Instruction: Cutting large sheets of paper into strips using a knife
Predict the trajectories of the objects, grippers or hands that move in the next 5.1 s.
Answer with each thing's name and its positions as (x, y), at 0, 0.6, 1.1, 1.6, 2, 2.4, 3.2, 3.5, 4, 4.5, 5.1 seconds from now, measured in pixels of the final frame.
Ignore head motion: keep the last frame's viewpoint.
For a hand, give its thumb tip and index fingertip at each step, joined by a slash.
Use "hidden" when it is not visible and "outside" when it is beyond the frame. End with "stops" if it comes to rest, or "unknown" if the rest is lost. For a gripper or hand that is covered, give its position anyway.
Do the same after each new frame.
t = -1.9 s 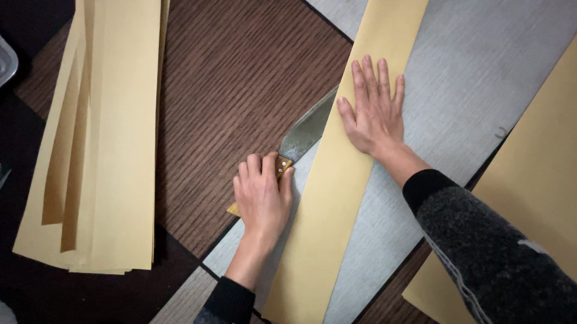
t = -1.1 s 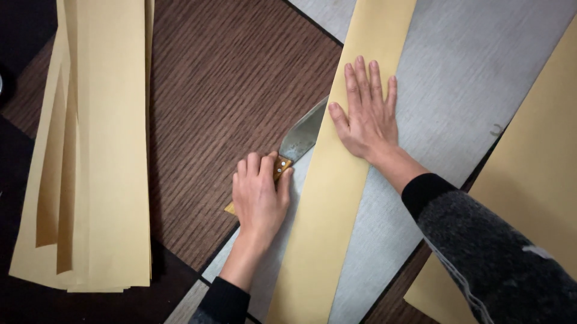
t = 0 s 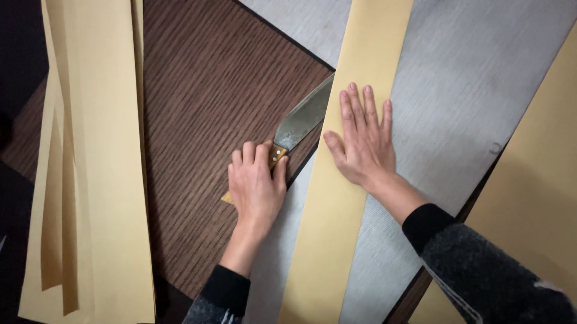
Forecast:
knife with wooden handle: (285, 139) (289, 112) (294, 90) (299, 75) (301, 87) (302, 72) (306, 39) (306, 31) (264, 124) (240, 151) (240, 151)
long yellow paper strip: (339, 184) (339, 184) (339, 184) (339, 184) (339, 184) (339, 184) (339, 184) (339, 184) (339, 184) (339, 184) (313, 163)
left hand: (287, 162)/(272, 146) (291, 138)/(275, 123) (292, 120)/(278, 104) (296, 106)/(280, 90) (297, 117)/(282, 102) (299, 104)/(283, 89) (302, 70)/(285, 58) (303, 64)/(285, 53) (265, 148)/(242, 132) (276, 285)/(231, 265) (278, 253)/(271, 240)
right hand: (328, 134)/(344, 94) (328, 132)/(344, 91) (327, 131)/(345, 90) (326, 130)/(345, 90) (323, 130)/(344, 88) (323, 130)/(344, 88) (321, 129)/(339, 87) (321, 126)/(343, 83) (347, 126)/(381, 88) (346, 197)/(355, 150) (314, 209)/(327, 174)

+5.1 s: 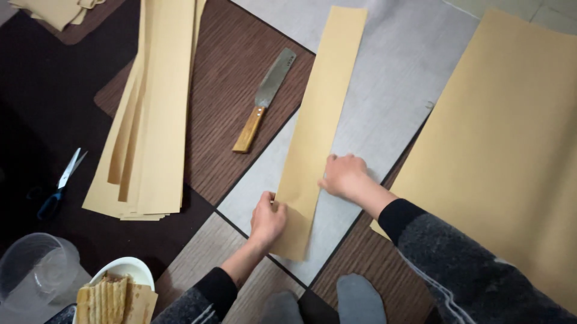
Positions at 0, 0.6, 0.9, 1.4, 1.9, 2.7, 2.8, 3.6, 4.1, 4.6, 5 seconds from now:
long yellow paper strip: (317, 132) (323, 155) (306, 141) (203, 138) (169, 101) (158, 132) stops
grilled sandwich: (102, 302) (102, 302) (102, 302) (102, 302) (102, 302) (102, 302) (102, 302) (102, 302) outside outside (167, 281)
white oval plate: (119, 290) (119, 290) (119, 290) (119, 290) (119, 290) (119, 290) (119, 290) (119, 290) (146, 322) (150, 315) (186, 278)
grease-stained piece of paper: (141, 304) (141, 304) (141, 304) (141, 304) (141, 304) (141, 304) (141, 304) (141, 304) outside outside (203, 292)
left hand: (284, 208)/(280, 201) (272, 230)/(276, 221) (266, 236)/(263, 225) (182, 227)/(184, 224) (149, 189)/(149, 190) (284, 191)/(267, 151) (281, 208)/(275, 164) outside outside (155, 320)/(125, 322) (192, 286)/(157, 270)
right hand: (318, 179)/(331, 157) (343, 137)/(341, 130) (330, 126)/(327, 112) (222, 101)/(221, 96) (206, 166)/(214, 162) (222, 143)/(204, 166) (224, 144)/(185, 176) (192, 235)/(202, 242) (183, 282)/(190, 264) (197, 277)/(204, 268) (229, 253)/(240, 243)

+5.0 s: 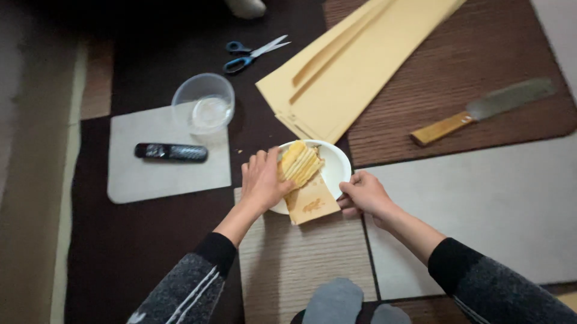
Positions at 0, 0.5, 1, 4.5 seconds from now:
grilled sandwich: (296, 167) (316, 169) (323, 174) (327, 164)
white oval plate: (307, 176) (320, 179) (319, 177) (335, 150)
grease-stained piece of paper: (310, 198) (324, 204) (326, 202) (342, 185)
left hand: (292, 186)/(279, 153) (305, 189)/(299, 159) (314, 195)/(309, 170) (363, 149)/(367, 176)
right hand: (340, 187)/(348, 188) (352, 194)/(359, 198) (355, 189)/(358, 194) (366, 98)/(353, 81)

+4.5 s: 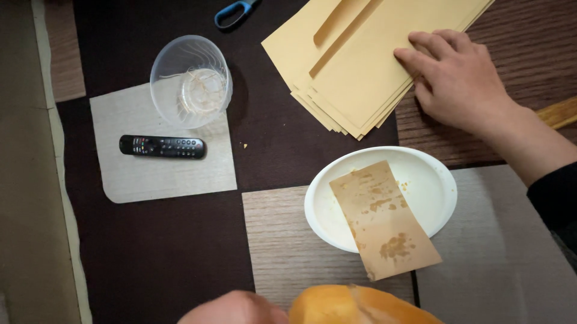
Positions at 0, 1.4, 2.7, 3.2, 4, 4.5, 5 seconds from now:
grilled sandwich: (356, 309) (346, 180) (214, 171) (210, 161) stops
white oval plate: (380, 199) (380, 199) (217, 181) (216, 163) stops
grease-stained piece of paper: (383, 221) (383, 221) (233, 202) hidden hidden hidden hidden
left hand: (436, 309)/(432, 321) (329, 182)/(322, 146) (167, 176)/(168, 162) (398, 105)/(381, 114) outside outside outside
right hand: (420, 79)/(402, 49) (446, 107)/(448, 55) (430, 127)/(431, 107) (441, 130)/(422, 143) outside outside outside

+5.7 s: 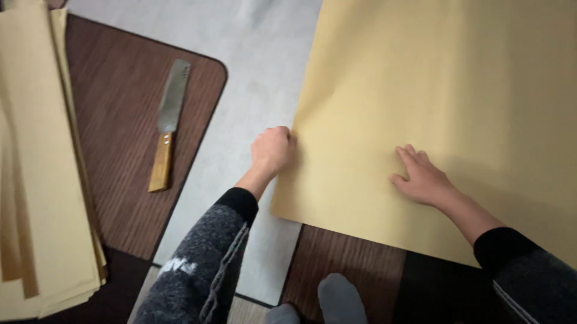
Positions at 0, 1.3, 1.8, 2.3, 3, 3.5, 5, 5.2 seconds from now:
knife with wooden handle: (168, 125) (171, 135) (136, 185) (115, 217) stops
large yellow paper sheet: (442, 117) (321, 97) (321, 97) (294, 117) (286, 113) (286, 122) (309, 143) (309, 146)
left hand: (289, 139)/(287, 145) (185, 182)/(161, 159) (163, 231)/(137, 206) (172, 243)/(149, 219) (195, 243)/(178, 221) (207, 244)/(196, 209) (231, 260)/(224, 225) (233, 262)/(225, 227)
right hand: (392, 176)/(399, 149) (312, 174)/(318, 148) (285, 173)/(291, 144) (266, 212)/(260, 180) (255, 208)/(245, 177) (248, 198)/(245, 175) (254, 212)/(264, 212) (257, 216)/(268, 217)

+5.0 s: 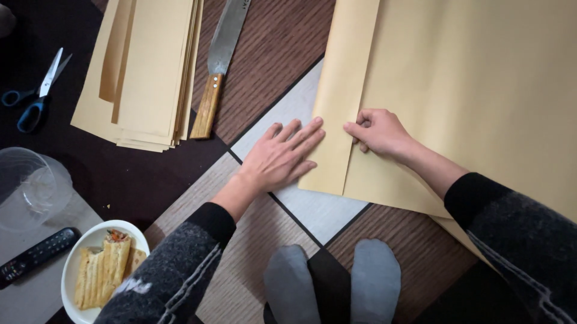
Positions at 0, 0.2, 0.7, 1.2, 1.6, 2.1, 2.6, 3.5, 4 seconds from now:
large yellow paper sheet: (460, 86) (458, 89) (462, 92) (461, 98) stops
left hand: (315, 162)/(324, 126) (315, 165)/(324, 129) (314, 175)/(322, 138) (313, 179)/(322, 143) (314, 180)/(323, 144) stops
right hand: (348, 129)/(355, 134) (349, 134)/(358, 141) (354, 137)/(361, 145) (357, 137)/(365, 144) (357, 139)/(366, 147) stops

